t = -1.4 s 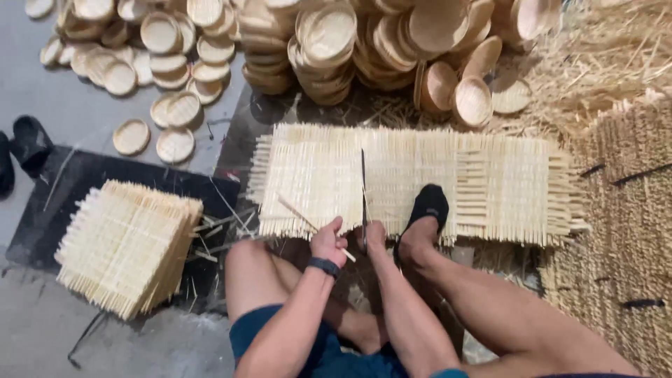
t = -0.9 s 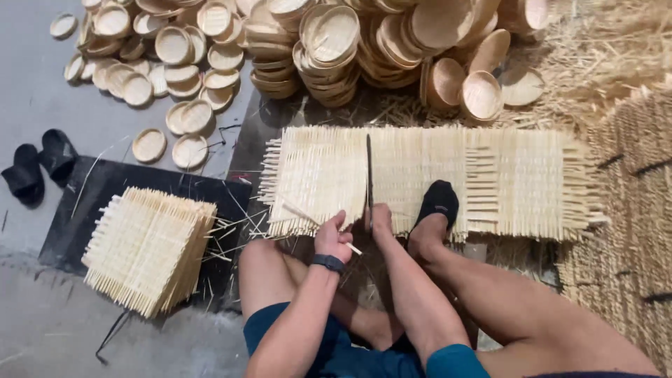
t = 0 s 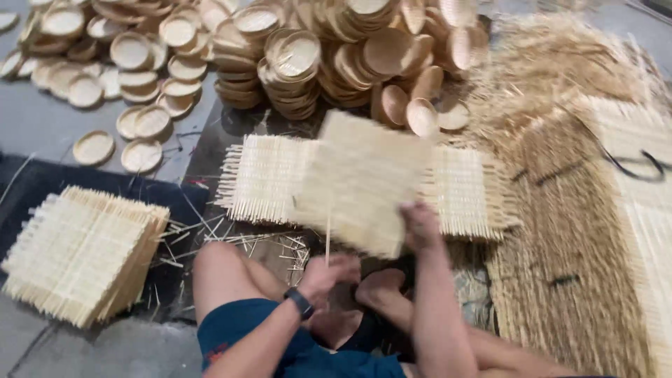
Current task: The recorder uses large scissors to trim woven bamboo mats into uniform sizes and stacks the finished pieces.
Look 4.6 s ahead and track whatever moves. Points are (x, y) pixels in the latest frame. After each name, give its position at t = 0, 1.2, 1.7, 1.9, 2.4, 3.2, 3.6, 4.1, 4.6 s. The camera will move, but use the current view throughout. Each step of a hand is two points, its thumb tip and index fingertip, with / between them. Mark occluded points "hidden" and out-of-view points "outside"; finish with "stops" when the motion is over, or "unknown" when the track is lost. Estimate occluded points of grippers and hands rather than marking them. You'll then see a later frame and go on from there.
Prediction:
large black scissors: hidden (329, 232) (329, 232) (329, 232) (329, 232) (329, 232) (329, 232) (343, 223) (533, 201)
thin bamboo measuring stick: (328, 239) hidden hidden hidden hidden (232, 232) (321, 202) (336, 208) hidden
square woven bamboo piece: (362, 184) (333, 143) (226, 190) (155, 175) (94, 237) (122, 222) stops
left hand: (350, 260)/(353, 259) (302, 176)/(299, 178) (210, 227)/(214, 218) (177, 232)/(179, 229) (143, 226)/(149, 224) (245, 234)/(269, 232) (314, 215)/(302, 204) (285, 236)/(253, 219) (280, 232)/(244, 214)
right hand: (401, 204)/(402, 197) (406, 167)/(422, 157) (323, 196)/(318, 186) (328, 184)/(327, 179) (372, 216)/(368, 219) (280, 250)/(277, 249) (333, 233)/(331, 228) (337, 229)/(347, 226) (486, 239)/(480, 230)

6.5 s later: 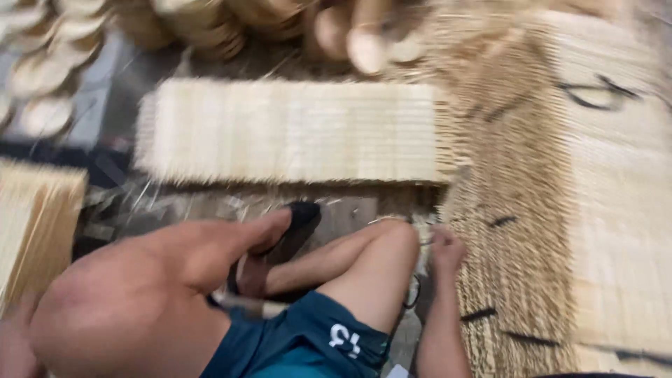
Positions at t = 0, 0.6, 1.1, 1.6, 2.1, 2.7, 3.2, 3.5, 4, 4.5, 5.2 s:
thin bamboo measuring stick: hidden hidden (335, 219) (368, 199) (418, 208) (392, 203) (376, 216) (369, 216) (376, 212) (342, 209) (393, 203)
long woven bamboo mat: (294, 131) (304, 169) (289, 150) (318, 90) (351, 150) (332, 147) (325, 148) (323, 149) (319, 154) (289, 116) (338, 138)
left hand: (49, 278)/(55, 269) (178, 198)/(168, 198) (171, 183)/(164, 184) (96, 126)/(101, 108) (188, 181)/(176, 182) (182, 181)/(172, 185) (176, 181)/(164, 185) (172, 177)/(160, 182) (159, 165)/(155, 166) (73, 120)/(90, 140) (187, 176)/(187, 180)
right hand: (440, 228)/(438, 233) (376, 242)/(372, 245) (327, 219)/(322, 233) (376, 192)/(357, 175) (419, 182)/(409, 184) (395, 184)/(385, 190) (379, 188)/(373, 188) (369, 188)/(367, 194) (354, 195)/(358, 205) (348, 191)/(338, 194) (399, 179)/(389, 175)

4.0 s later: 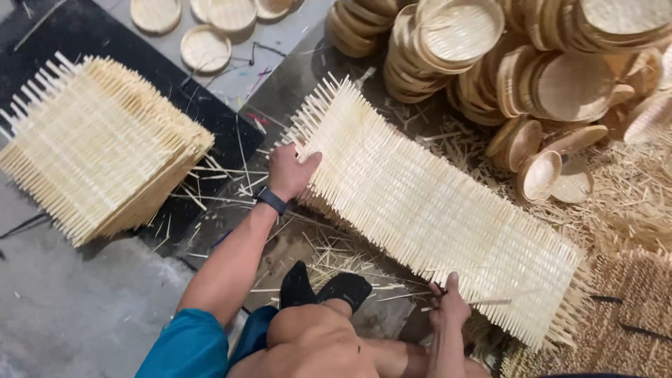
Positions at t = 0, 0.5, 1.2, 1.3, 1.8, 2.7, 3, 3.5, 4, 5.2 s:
thin bamboo measuring stick: (467, 305) (453, 294) (472, 295) (465, 293) (455, 288) (443, 289) (445, 310) (384, 191) (335, 173) (300, 159)
long woven bamboo mat: (436, 210) (448, 170) (451, 198) (448, 198) (443, 206) (444, 208) (433, 210) (432, 201) (437, 205) (403, 177)
left hand: (319, 153)/(310, 148) (385, 142)/(378, 166) (321, 167)/(313, 167) (320, 168)/(313, 165) (320, 169)/(302, 166) (316, 167)/(300, 164) (313, 161)/(293, 157) (308, 145)/(316, 146) (316, 171)/(322, 166) (298, 154)/(298, 152)
right hand: (453, 273)/(448, 283) (473, 285)/(453, 275) (495, 280)/(483, 267) (492, 277)/(480, 263) (468, 271)/(461, 271) (460, 269)/(453, 265) (461, 282)/(453, 287) (403, 223)/(405, 212) (356, 194)/(354, 183) (417, 358)/(418, 361)

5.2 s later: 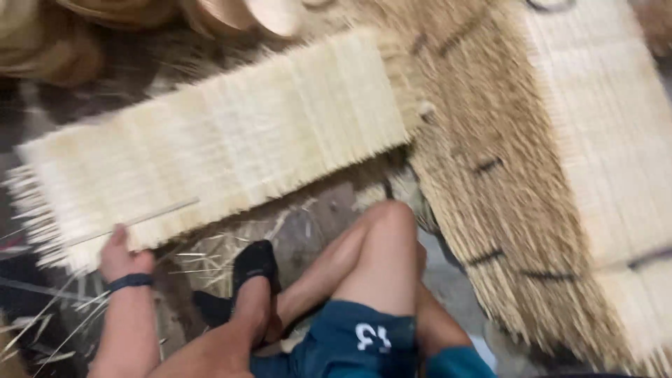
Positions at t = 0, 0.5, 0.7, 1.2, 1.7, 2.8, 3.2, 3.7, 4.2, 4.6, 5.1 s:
large black scissors: hidden (452, 289) (423, 285) (297, 266) (231, 223) (233, 210) (235, 203) (228, 192) (233, 180) (227, 167) (232, 155)
thin bamboo measuring stick: (131, 223) (168, 202) (163, 198) (157, 188) (143, 201) (156, 205) (160, 207) (152, 205) (152, 203) (149, 203) (101, 165)
long woven bamboo mat: (220, 147) (261, 144) (254, 140) (240, 141) (222, 147) (260, 139) (264, 137) (255, 134) (258, 131) (269, 127) (282, 117)
left hand: (121, 224)/(123, 220) (157, 204)/(157, 205) (153, 199)/(153, 202) (142, 191)/(146, 207) (133, 203)/(130, 208) (195, 200)/(198, 197) (196, 203)/(201, 200) (188, 203)/(194, 199) (189, 200)/(195, 196) (184, 197)/(191, 194) (193, 206)/(197, 203)
right hand: (398, 248)/(404, 247) (442, 281)/(453, 278) unknown

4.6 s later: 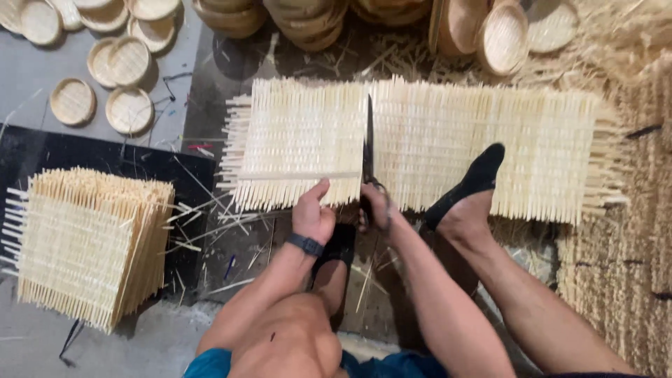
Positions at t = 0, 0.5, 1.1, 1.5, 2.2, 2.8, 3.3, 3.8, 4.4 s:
large black scissors: (371, 168) (369, 156) (375, 154) (426, 152) (418, 154) (418, 154) (418, 154) (420, 132) (462, 188)
thin bamboo measuring stick: (299, 176) (284, 132) (284, 132) (284, 132) (406, 150) (449, 183) (427, 161) (394, 135) (474, 170)
long woven bamboo mat: (441, 149) (466, 145) (466, 145) (466, 145) (466, 145) (466, 145) (466, 145) (480, 128) (475, 115)
square woven bamboo piece: hidden (302, 151) (300, 154) (282, 157) (111, 206) (125, 217) (96, 217) stops
left hand: (322, 180)/(326, 179) (325, 191)/(328, 189) (326, 192)/(330, 188) (298, 216)/(296, 200) (121, 268)/(104, 251) (129, 269)/(110, 263) (115, 258)/(50, 274) (380, 163)/(357, 148) (392, 149)/(388, 145)
right hand: (362, 183)/(358, 203) (358, 189)/(354, 197) (364, 172)/(365, 186) (397, 176)/(434, 179) (420, 189)/(426, 186) (447, 217)/(454, 215) (432, 213)/(434, 208) (402, 170)/(437, 159) (431, 231)/(434, 218)

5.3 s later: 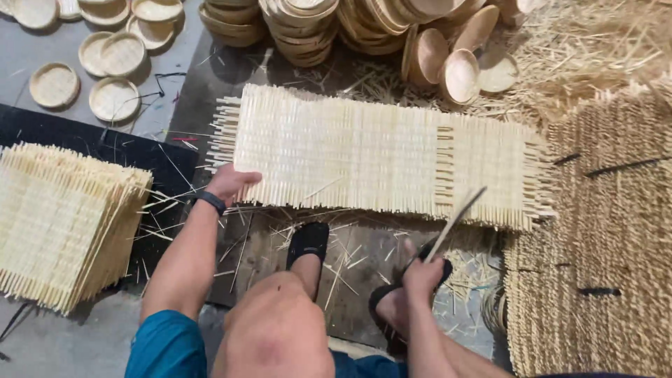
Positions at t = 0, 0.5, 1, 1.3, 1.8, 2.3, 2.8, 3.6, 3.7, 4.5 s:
large black scissors: (446, 233) (424, 230) (424, 230) (424, 230) (434, 231) (402, 263) (337, 225) (340, 219) (338, 221) (336, 213)
thin bamboo measuring stick: (449, 226) (443, 231) (268, 188) (271, 193) (290, 194) (286, 184) (287, 184) (290, 183) (288, 184) (280, 197)
left hand: (258, 178)/(256, 176) (248, 195)/(258, 177) (282, 200)/(282, 200) (285, 195)/(289, 195) (284, 189)/(287, 188) (281, 183)/(283, 180) (282, 183)/(285, 181) (284, 181)/(291, 178) (296, 189)/(302, 183) (302, 194)/(305, 192)
right hand: (416, 256)/(426, 256) (423, 240)/(431, 248) (295, 191)/(291, 184) (291, 195)/(289, 186) (396, 242)/(420, 245) (382, 275)/(381, 302) (328, 241)/(321, 253) (331, 241)/(335, 249) (325, 244)/(329, 250) (325, 233)/(327, 243)

